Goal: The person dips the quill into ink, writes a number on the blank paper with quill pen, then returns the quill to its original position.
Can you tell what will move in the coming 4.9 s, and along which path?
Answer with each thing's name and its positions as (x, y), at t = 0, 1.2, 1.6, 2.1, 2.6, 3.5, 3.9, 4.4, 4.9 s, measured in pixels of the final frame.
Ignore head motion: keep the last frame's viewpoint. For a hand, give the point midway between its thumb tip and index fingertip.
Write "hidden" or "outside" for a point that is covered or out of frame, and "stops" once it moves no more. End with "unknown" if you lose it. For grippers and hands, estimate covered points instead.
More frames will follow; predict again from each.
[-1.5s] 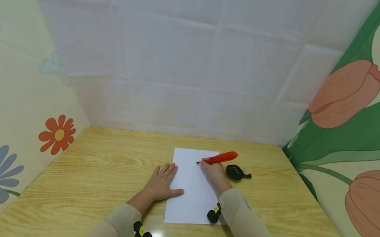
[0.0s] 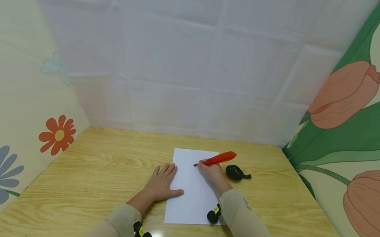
red feather quill pen: (216, 159) (214, 161) (213, 161) (213, 162) (212, 163) (212, 164) (212, 166) stops
right hand: (193, 163) (191, 165) (190, 165) (190, 167) (189, 168) (188, 170) (187, 172) (187, 174) (187, 176)

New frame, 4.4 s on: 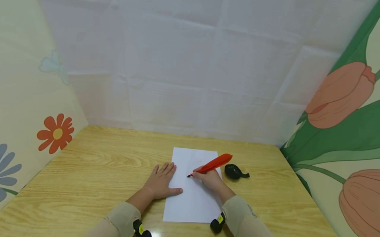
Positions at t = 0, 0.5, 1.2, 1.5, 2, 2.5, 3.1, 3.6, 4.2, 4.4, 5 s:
red feather quill pen: (210, 166) (210, 168) (210, 169) (210, 171) (211, 172) (211, 174) (213, 176) (214, 177) (216, 179) (217, 180) (219, 181)
right hand: (186, 173) (186, 175) (186, 177) (186, 179) (186, 181) (187, 183) (188, 186) (189, 187) (191, 189) (192, 190) (194, 191)

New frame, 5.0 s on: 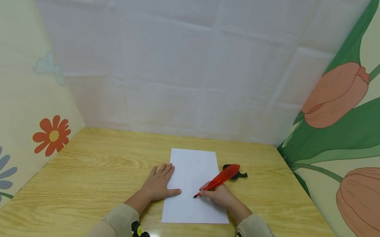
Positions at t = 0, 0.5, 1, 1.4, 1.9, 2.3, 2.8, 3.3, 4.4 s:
red feather quill pen: (218, 181) (220, 181) (223, 181) (224, 181) (226, 180) (227, 179) (228, 177) (228, 176) (229, 174)
right hand: (193, 192) (196, 192) (198, 192) (200, 192) (202, 190) (203, 189) (204, 187) (204, 184) (204, 181)

